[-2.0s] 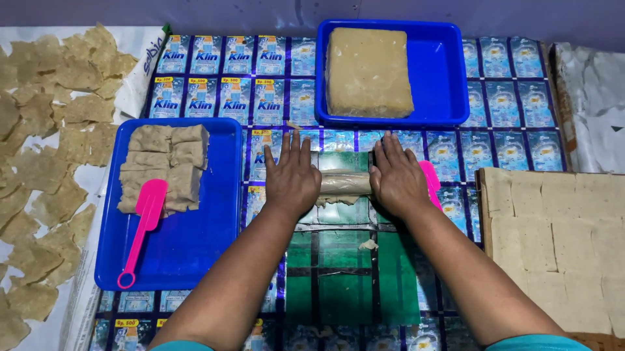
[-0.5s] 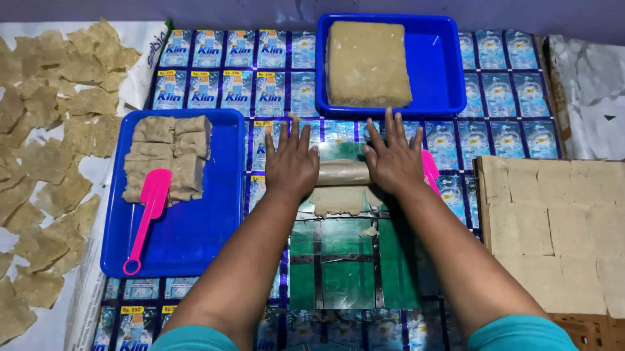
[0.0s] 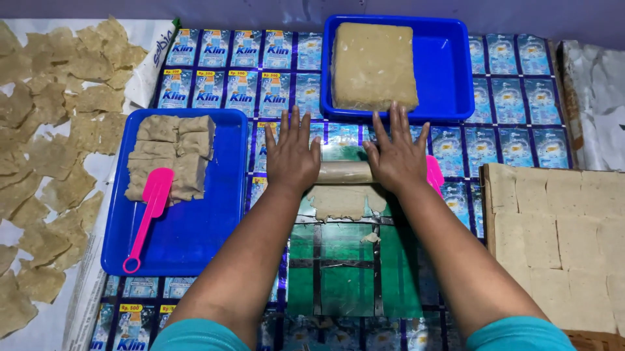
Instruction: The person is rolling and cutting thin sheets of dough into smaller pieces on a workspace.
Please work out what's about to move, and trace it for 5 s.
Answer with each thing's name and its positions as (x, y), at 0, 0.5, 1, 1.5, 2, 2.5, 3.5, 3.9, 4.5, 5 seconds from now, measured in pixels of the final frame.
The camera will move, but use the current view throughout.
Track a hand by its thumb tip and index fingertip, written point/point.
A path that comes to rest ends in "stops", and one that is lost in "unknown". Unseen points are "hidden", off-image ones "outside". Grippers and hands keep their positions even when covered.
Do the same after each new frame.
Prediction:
plastic-wrapped rolling pin: (346, 173) (356, 199) (346, 267) (340, 274) (334, 272) (347, 264) (337, 175) (344, 159) (337, 188) (338, 202)
pink plastic spatula: (436, 182) (436, 186) (442, 197) (394, 223) (367, 218) (436, 220) (433, 208) stops
left hand: (317, 137)/(307, 115) (325, 215)/(313, 188) (314, 267)/(302, 236) (314, 266)/(299, 238) (314, 265)/(299, 239) (305, 265)/(298, 237) (308, 161)/(301, 140) (304, 133)/(300, 101) (299, 197)/(302, 172) (309, 214)/(299, 188)
right hand: (365, 142)/(376, 115) (417, 196)/(418, 182) (437, 207)/(442, 210) (385, 235)/(387, 241) (369, 234)/(372, 230) (429, 230)/(444, 228) (372, 158)/(371, 129) (374, 124)/(382, 90) (367, 185)/(379, 157) (362, 207)/(380, 176)

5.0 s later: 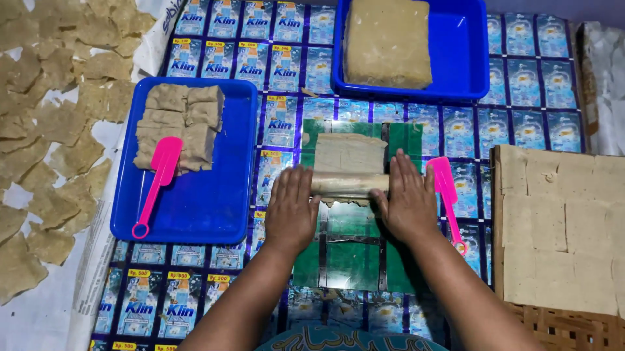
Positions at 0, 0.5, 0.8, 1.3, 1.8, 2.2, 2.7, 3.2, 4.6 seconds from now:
plastic-wrapped rolling pin: (350, 185) (352, 138) (357, 135) (347, 177) (307, 149) (284, 149) (283, 147) stops
pink plastic spatula: (448, 202) (448, 202) (448, 202) (448, 202) (451, 188) (467, 173) (444, 149) (431, 141) (418, 155)
left hand: (320, 196)/(311, 169) (317, 105)/(305, 82) (321, 93)/(304, 66) (326, 188)/(313, 156) (306, 194)/(280, 175) (289, 199)/(288, 175) stops
right hand: (374, 191)/(394, 160) (375, 101)/(391, 72) (378, 88)/(404, 53) (368, 196)/(391, 161) (438, 197)/(448, 171) (443, 168)/(437, 161) (419, 148)/(415, 144) (401, 143)/(403, 142) (391, 158)/(393, 154)

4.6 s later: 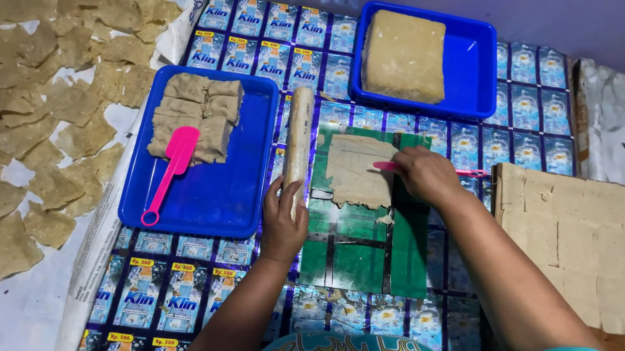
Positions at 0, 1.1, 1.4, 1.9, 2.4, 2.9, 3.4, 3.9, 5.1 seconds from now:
pink plastic spatula: (431, 171) (419, 186) (397, 181) (418, 201) (400, 246) (395, 239) (397, 211) (384, 208) (347, 204)
right hand: (400, 172)/(402, 168) (385, 187)/(389, 186) (365, 188)/(369, 181) (405, 187)/(415, 189) (393, 219)/(400, 221) (389, 213)/(398, 217) (393, 187)/(402, 191) (380, 184)/(388, 186) (345, 180)/(352, 181)

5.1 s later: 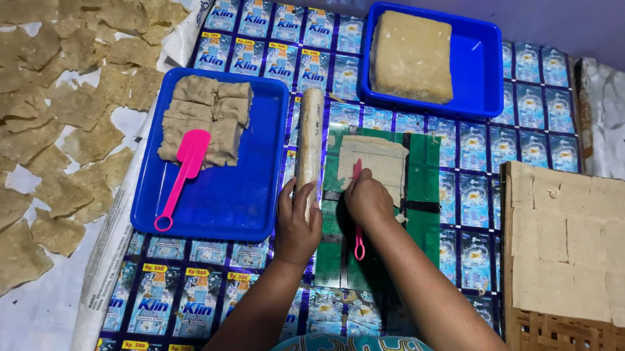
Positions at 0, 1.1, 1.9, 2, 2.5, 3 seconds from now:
plastic-wrapped rolling pin: (309, 153) (306, 157) (305, 158) (306, 157) (306, 162) (309, 169)
pink plastic spatula: (358, 208) (423, 230) (437, 226) (437, 212) (439, 226) (446, 205)
left hand: (315, 205)/(315, 184) (314, 208)/(315, 189) (314, 210)/(315, 191) (314, 211)/(315, 192) (333, 207)/(336, 191) (386, 189)/(390, 177)
right hand: (355, 183)/(361, 184) (416, 216)/(418, 231) (436, 231)/(420, 214) (434, 214)/(422, 198) (440, 231)/(415, 221) (444, 211)/(421, 202)

